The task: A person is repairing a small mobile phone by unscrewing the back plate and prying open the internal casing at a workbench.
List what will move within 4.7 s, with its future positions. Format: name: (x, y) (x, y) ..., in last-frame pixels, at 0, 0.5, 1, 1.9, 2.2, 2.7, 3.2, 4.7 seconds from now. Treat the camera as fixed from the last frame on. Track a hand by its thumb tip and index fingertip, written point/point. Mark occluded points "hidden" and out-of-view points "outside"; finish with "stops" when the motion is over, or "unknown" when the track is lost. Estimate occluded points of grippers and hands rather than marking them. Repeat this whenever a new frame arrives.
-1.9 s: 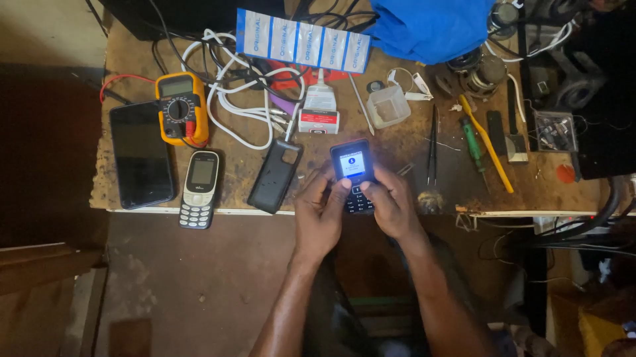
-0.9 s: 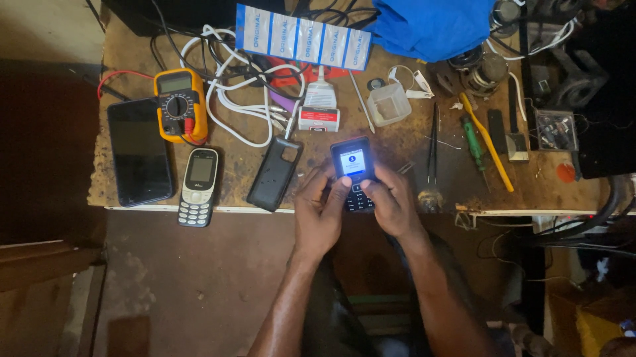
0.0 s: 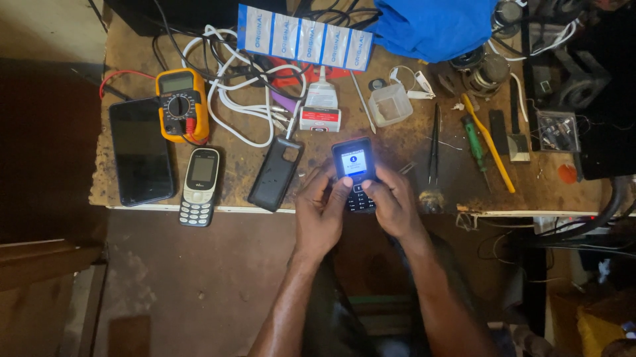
right hand: (363, 179)/(361, 191) (364, 180)/(363, 193) (364, 179)/(357, 188) (363, 179)/(356, 190) (363, 179)/(356, 185) (365, 179)/(359, 188) (365, 180)/(354, 176) (355, 176)/(352, 178)

